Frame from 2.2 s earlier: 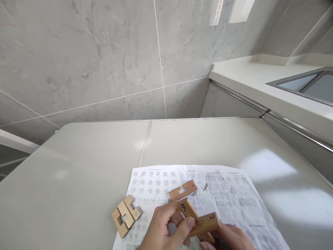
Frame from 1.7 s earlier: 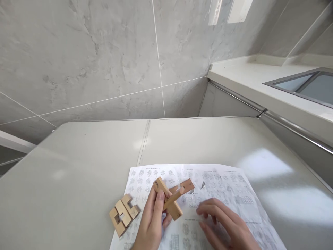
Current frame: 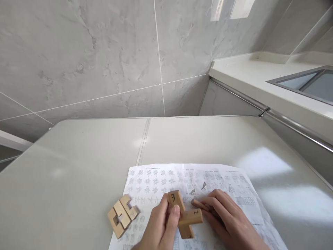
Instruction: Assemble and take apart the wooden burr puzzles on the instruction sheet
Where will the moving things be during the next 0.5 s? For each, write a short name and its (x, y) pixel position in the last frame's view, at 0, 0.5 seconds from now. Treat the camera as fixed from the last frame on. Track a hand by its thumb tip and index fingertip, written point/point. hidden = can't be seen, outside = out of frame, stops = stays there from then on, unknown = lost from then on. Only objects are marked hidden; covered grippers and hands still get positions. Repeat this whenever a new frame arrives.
brown slotted wooden slat: (203, 206) (220, 215)
right hand: (203, 208)/(199, 209) (217, 201)/(211, 193)

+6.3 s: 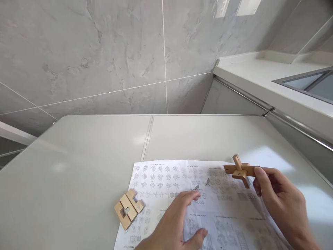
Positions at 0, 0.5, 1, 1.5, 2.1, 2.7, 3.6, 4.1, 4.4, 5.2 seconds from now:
brown numbered wooden cross puzzle: (240, 172) (245, 168) stops
pale notched wooden block with line mark: (122, 216) (122, 216) (122, 216) (122, 216) (123, 218) (158, 218) (186, 213) (189, 209) (192, 213) (198, 220)
pale wooden block with narrow notch: (129, 208) (129, 208) (129, 208) (129, 208) (129, 208) (164, 211) (197, 215) stops
pale wooden block with wide notch: (135, 201) (135, 201) (135, 201) (135, 201) (135, 201) (172, 206) (203, 214) (207, 204) (201, 218) (199, 218)
left hand: (206, 234)/(200, 194) (201, 230)/(203, 201) (201, 231)/(206, 205) (200, 230)/(208, 211) (141, 208)/(126, 188) (174, 220)/(166, 190) (200, 246)/(190, 199) (200, 235)/(190, 193) (204, 245)/(194, 197) outside/(199, 202)
right hand: (254, 170)/(251, 176) (259, 166)/(254, 174) (278, 169)/(280, 172) (218, 210)/(226, 227) (214, 209)/(221, 225) (213, 207)/(221, 223) (202, 227)/(208, 226) (219, 213)/(208, 206) (213, 219)/(203, 212) (213, 224)/(204, 216)

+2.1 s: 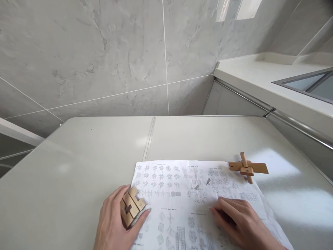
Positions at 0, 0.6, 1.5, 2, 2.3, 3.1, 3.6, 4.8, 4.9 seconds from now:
pale notched wooden block with line mark: (125, 214) (159, 214) (186, 210) (189, 206) (192, 210) (197, 216) (198, 220) (200, 225) (200, 225)
pale wooden block with narrow notch: (131, 205) (165, 207) (197, 212) stops
pale wooden block with wide notch: (137, 199) (172, 203) (203, 212) (207, 202) (200, 215) stops
left hand: (143, 205)/(128, 186) (175, 217)/(167, 188) (200, 242)/(190, 197) (199, 231)/(190, 191) (204, 241)/(195, 196) outside/(199, 200) outside/(199, 203) outside/(202, 209) outside/(202, 209)
right hand: (214, 207)/(221, 223) (213, 206)/(221, 222) (202, 224)/(208, 224) (219, 211)/(208, 204) (212, 217)/(203, 209) (213, 221)/(204, 213) stops

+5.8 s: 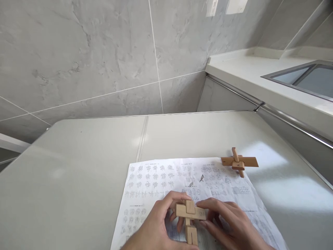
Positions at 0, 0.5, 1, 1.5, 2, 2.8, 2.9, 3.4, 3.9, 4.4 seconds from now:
pale notched wooden block with line mark: (191, 223) (191, 223) (178, 200) (178, 199) (178, 198) (180, 199) (179, 199) (179, 199) (180, 200) (185, 208)
pale wooden block with narrow notch: (185, 196) (185, 196) (185, 196) (185, 196) (196, 210) (206, 203) (205, 203) (203, 196) (197, 203) (196, 209)
pale wooden block with wide notch: (191, 212) (192, 213) (177, 192) (178, 190) (177, 190) (178, 191) (178, 191) (178, 191) (179, 192) (182, 199)
left hand: outside/(192, 205) outside/(193, 206) (188, 222)/(176, 186) (187, 217)/(176, 184) (188, 214)/(176, 184) (189, 217)/(176, 184) (189, 218)/(176, 184) (189, 218)/(177, 185) (190, 220)/(178, 186) (195, 230)/(188, 193)
right hand: (202, 217)/(198, 210) (203, 218)/(198, 211) (201, 218)/(194, 209) (197, 221)/(183, 201) (207, 219)/(192, 194) (204, 214)/(203, 196) (204, 217)/(201, 192) (207, 209)/(197, 192) (203, 207)/(195, 202) (207, 211)/(197, 207)

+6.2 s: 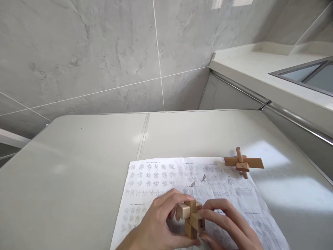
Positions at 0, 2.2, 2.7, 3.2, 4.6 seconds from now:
pale notched wooden block with line mark: (190, 219) (193, 220) (192, 223) (193, 225) (211, 172)
pale wooden block with narrow notch: (195, 220) (197, 214) (196, 218) (198, 220) (212, 173)
pale wooden block with wide notch: (187, 210) (187, 212) (185, 215) (187, 219) (210, 171)
left hand: (204, 249)/(197, 203) outside/(193, 194) outside/(195, 201) outside/(197, 206) (178, 201)/(179, 183)

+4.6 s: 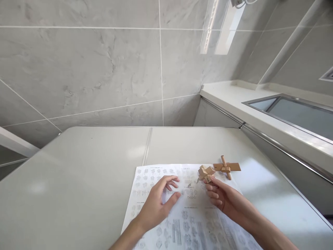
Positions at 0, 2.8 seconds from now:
right hand: (208, 175)/(209, 182) (224, 170)/(220, 173)

